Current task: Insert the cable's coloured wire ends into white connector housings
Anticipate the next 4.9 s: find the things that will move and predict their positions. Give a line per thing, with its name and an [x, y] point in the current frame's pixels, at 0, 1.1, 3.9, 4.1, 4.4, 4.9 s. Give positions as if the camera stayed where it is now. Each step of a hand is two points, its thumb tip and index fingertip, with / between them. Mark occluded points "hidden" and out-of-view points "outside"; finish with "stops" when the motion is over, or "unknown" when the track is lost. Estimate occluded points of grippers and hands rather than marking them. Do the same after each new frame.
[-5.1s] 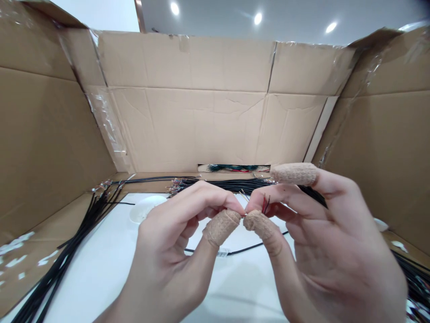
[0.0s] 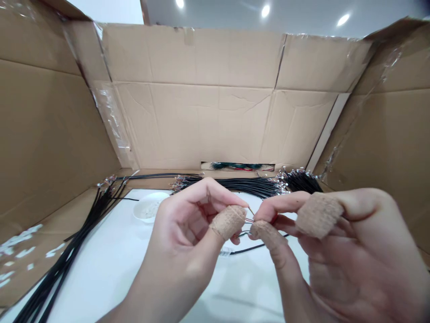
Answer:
white connector housing: [246, 211] [246, 212] [254, 220] [250, 216] [245, 209] [241, 209]
left hand: [261, 181]/[251, 191] [241, 206]/[251, 217] [254, 216]/[258, 232] [256, 216]/[256, 234] [250, 208]/[254, 216] [241, 209]/[269, 202]
right hand: [269, 222]/[304, 238] [260, 220]/[273, 219] [263, 244]/[272, 269] unknown

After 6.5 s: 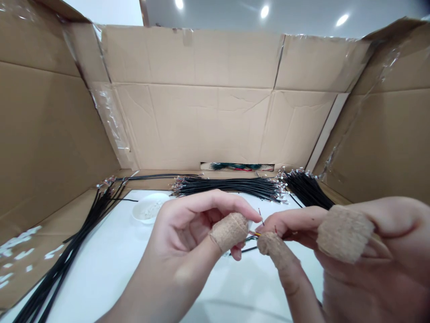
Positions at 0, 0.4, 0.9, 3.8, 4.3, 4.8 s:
black cable with coloured wire ends: [249, 249] [251, 248] [251, 246] [260, 235] [255, 245] [252, 249]
left hand: [251, 216]/[262, 225] [251, 218]/[262, 227] [254, 217]/[267, 228] [256, 215]/[279, 234] [257, 220]/[268, 231] [258, 215]/[260, 221]

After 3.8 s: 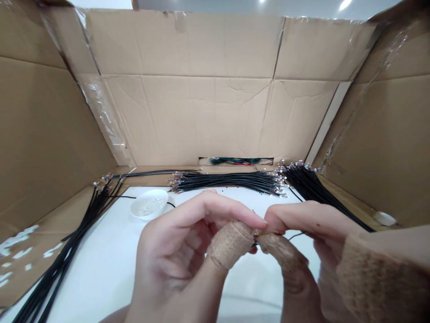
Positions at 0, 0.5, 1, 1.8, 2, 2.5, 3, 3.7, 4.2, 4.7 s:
black cable with coloured wire ends: [256, 237] [251, 248] [248, 251] [243, 255] [236, 257] [240, 255] [235, 256] [237, 256] [239, 256] [244, 257]
white connector housing: hidden hidden [246, 224] [230, 204] [227, 201] [225, 197] [220, 196] [229, 188] [235, 181] [235, 175]
left hand: [252, 214]/[276, 236] [253, 219]/[264, 233] [254, 214]/[255, 222] [233, 199]/[248, 197] [226, 200]/[245, 196] [227, 192]/[237, 183] [217, 193]/[229, 192] [210, 183]/[226, 179] [225, 198]/[225, 174] [219, 198]/[218, 189]
right hand: [266, 230]/[247, 228] [265, 245]/[245, 245] [253, 261]/[282, 279] [269, 217]/[299, 211] [250, 221]/[281, 207] [258, 202]/[284, 198] [251, 211]/[283, 198] [248, 204]/[279, 185] [256, 202]/[291, 184] [263, 201]/[326, 181]

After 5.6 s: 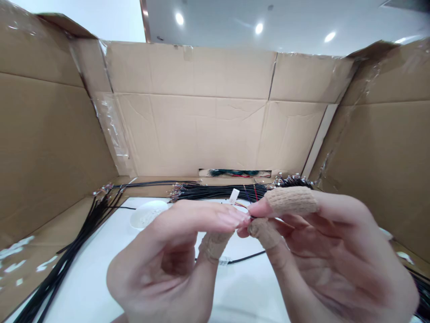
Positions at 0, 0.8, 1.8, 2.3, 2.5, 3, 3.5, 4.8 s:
black cable with coloured wire ends: [247, 257] [249, 256] [241, 254] [239, 252] [239, 252] [237, 251] [247, 249] [251, 245]
white connector housing: [234, 196] [243, 196] [240, 211] [239, 218] [240, 217] hidden hidden [252, 229]
left hand: [225, 220]/[244, 230] [225, 210]/[239, 218] [233, 206]/[241, 217] [242, 211]/[246, 218] [243, 212]/[246, 222] [252, 216]/[257, 218] [254, 224]/[256, 232] [257, 229]/[280, 235]
right hand: [261, 219]/[281, 204] [267, 218]/[294, 223] [252, 217]/[263, 222] unknown

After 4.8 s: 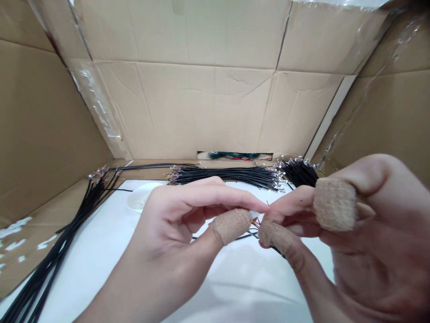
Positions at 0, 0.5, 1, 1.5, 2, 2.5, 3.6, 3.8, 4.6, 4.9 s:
black cable with coloured wire ends: [251, 233] [252, 235] [254, 236] [252, 238] [252, 238] [253, 240] [256, 237] [258, 237] [254, 244] [251, 237]
left hand: [260, 214]/[293, 223] [261, 212]/[286, 224] [262, 211]/[280, 225] [262, 210]/[285, 224] [262, 213]/[277, 222] [260, 217]/[278, 225] [263, 216]/[280, 223] [264, 216]/[283, 227] [260, 214]/[278, 225] [257, 210]/[277, 225]

